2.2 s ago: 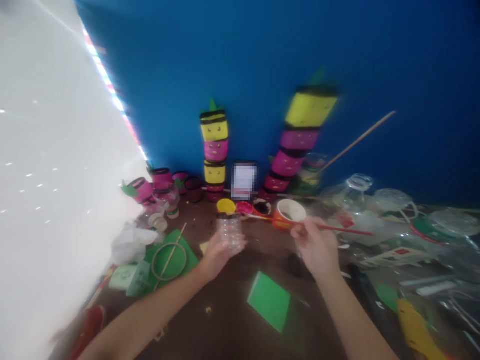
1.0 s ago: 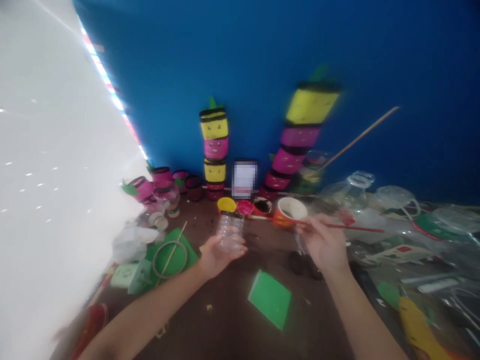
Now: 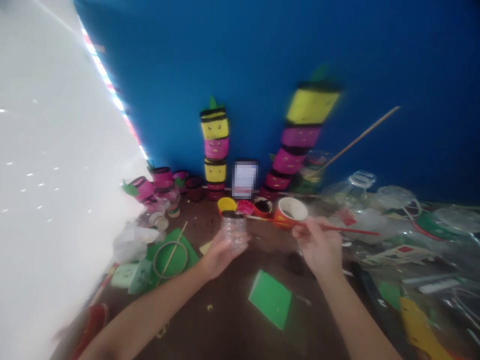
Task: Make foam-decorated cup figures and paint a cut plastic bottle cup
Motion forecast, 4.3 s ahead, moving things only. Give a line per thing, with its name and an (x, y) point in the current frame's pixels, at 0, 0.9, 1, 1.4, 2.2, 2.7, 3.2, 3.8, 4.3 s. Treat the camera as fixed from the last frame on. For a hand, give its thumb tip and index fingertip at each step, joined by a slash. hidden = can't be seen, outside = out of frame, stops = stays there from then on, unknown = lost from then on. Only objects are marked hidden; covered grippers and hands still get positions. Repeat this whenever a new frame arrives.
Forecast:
long red paintbrush: (307, 226) (305, 226) (304, 226) (303, 225) (294, 221) (320, 222) (311, 217) (304, 217) (309, 219)
left hand: (231, 241)/(238, 227) (219, 229)/(240, 232) (218, 228)/(240, 232) (216, 226)/(239, 233) (224, 234)/(242, 232) (228, 237)/(239, 227) (223, 230)/(237, 224) (220, 230)/(238, 227) (222, 235)/(237, 224)
right hand: (306, 217)/(310, 226) (304, 220)/(304, 223) (304, 220)/(304, 223) (306, 220)/(307, 224) (280, 214)/(277, 215) (302, 211)/(302, 211) (314, 212)/(308, 214) (305, 213)/(303, 216) (316, 211)/(316, 219)

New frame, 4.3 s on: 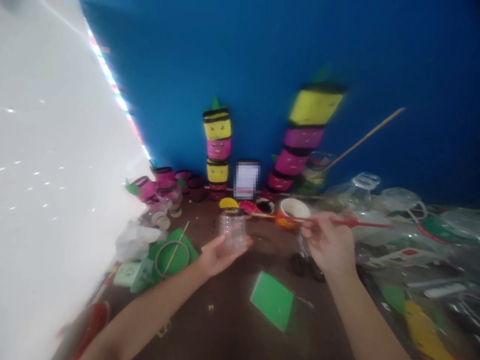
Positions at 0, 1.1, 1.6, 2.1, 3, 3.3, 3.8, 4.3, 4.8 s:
clear cut plastic bottle cup with black rim: (233, 228) (229, 229) (230, 229) (227, 229) (240, 232) (239, 229) (243, 233) (233, 228) (236, 228)
long red paintbrush: (312, 220) (302, 221) (309, 224) (309, 224) (342, 224) (303, 224) (296, 223) (334, 249) (317, 263)
left hand: (224, 236)/(239, 225) (217, 230)/(241, 228) (217, 228)/(244, 231) (213, 226)/(241, 232) (221, 225)/(242, 229) (224, 225)/(227, 219) (227, 228)/(229, 221) (219, 221)/(231, 225) (221, 221)/(233, 225)
right hand: (319, 213)/(319, 220) (308, 215)/(306, 220) (312, 220)/(308, 223) (312, 219)/(311, 221) (322, 211)/(314, 212) (285, 216)/(281, 215) (283, 218)/(279, 218) (307, 236)/(303, 232) (287, 244)/(282, 243)

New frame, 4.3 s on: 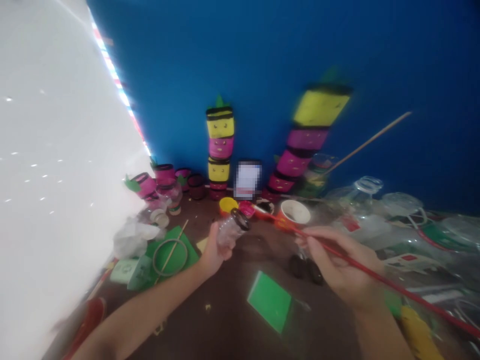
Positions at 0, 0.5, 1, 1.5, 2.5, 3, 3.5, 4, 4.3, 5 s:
long red paintbrush: (336, 252) (318, 265) (315, 267) (319, 278) (307, 279) (307, 280) (312, 280) (321, 281) (314, 284) (308, 283)
left hand: (218, 220)/(231, 225) (220, 220)/(233, 224) (222, 221)/(229, 224) (224, 225)/(224, 223) (229, 231)/(225, 222) stops
right hand: (309, 238)/(305, 233) (287, 245)/(282, 245) (287, 247)/(284, 249) (293, 254)/(287, 258) (293, 264)/(280, 260) (294, 263)/(283, 266) (298, 264)/(284, 258) (306, 268)/(293, 261) (299, 266)/(286, 267) (292, 263)/(282, 266)

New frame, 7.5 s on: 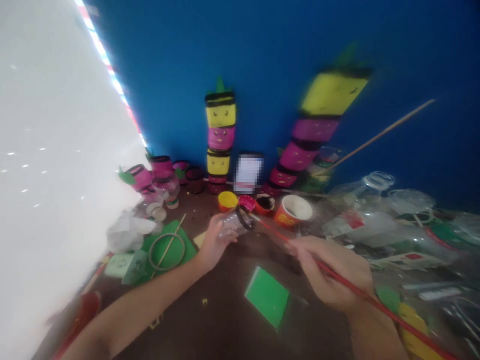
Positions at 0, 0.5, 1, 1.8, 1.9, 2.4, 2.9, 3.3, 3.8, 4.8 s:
clear cut plastic bottle cup with black rim: (236, 222) (236, 223) (237, 223) (238, 224) (238, 225) (238, 225) (238, 225) (239, 225) (239, 225) (217, 224)
long red paintbrush: (326, 268) (317, 273) (316, 275) (343, 265) (344, 267) (329, 273) (326, 275) (347, 250) (344, 261) (361, 265)
left hand: (222, 221)/(224, 215) (222, 220)/(226, 217) (223, 220)/(226, 217) (226, 224)/(226, 215) (227, 225)/(225, 212) (230, 228)/(226, 211) (229, 227)/(226, 210) (227, 225)/(228, 213) (226, 223)/(229, 214) (219, 220)/(236, 225)
right hand: (303, 250)/(292, 249) (292, 254)/(280, 251) (291, 255)/(278, 249) (316, 246)/(304, 245) (316, 247)/(306, 246) (306, 255)/(295, 249) (304, 257)/(295, 256) (323, 233)/(314, 237) (317, 240)/(306, 243) (358, 253)/(345, 250)

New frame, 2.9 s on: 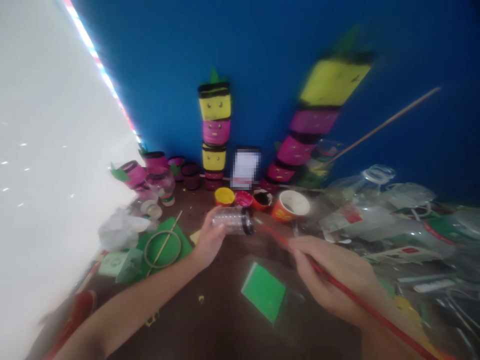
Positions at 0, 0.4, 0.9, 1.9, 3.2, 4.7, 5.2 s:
clear cut plastic bottle cup with black rim: (234, 221) (235, 222) (235, 221) (213, 221) (233, 232) (234, 227) (234, 225)
long red paintbrush: (323, 272) (345, 246) (341, 257) (359, 262) (333, 253) (332, 267) (332, 270)
left hand: (225, 223)/(222, 207) (223, 221)/(225, 210) (222, 220)/(226, 210) (215, 217)/(233, 221) (225, 216)/(242, 231) (222, 216)/(241, 227) (221, 216)/(240, 227)
right hand: (301, 254)/(292, 253) (320, 228)/(310, 233) (313, 236)/(303, 239) (356, 249)/(343, 246) (304, 236)/(298, 235) (301, 249)/(292, 246) (300, 250)/(290, 245)

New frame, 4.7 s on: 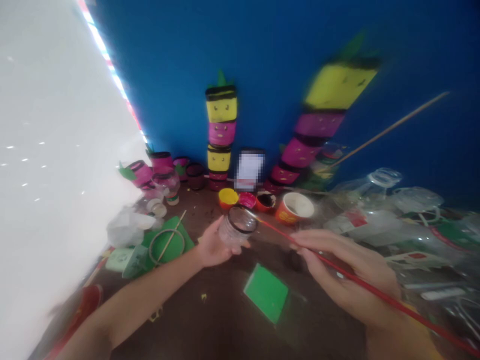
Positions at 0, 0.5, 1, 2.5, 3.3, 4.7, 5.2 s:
clear cut plastic bottle cup with black rim: (238, 227) (237, 225) (235, 222) (236, 230) (236, 229) (223, 233) (228, 244)
long red paintbrush: (335, 268) (335, 271) (353, 243) (332, 255) (329, 256) (276, 286) hidden
left hand: (225, 216)/(244, 227) (225, 216)/(244, 227) (220, 213)/(242, 221) (227, 217)/(246, 231) (227, 218)/(247, 232) (222, 219)/(239, 224) (218, 221)/(236, 218)
right hand: (304, 249)/(296, 246) (304, 251)/(294, 246) (323, 224)/(320, 221) (307, 241)/(300, 241) (299, 240)/(292, 238) (275, 283)/(258, 273) unknown

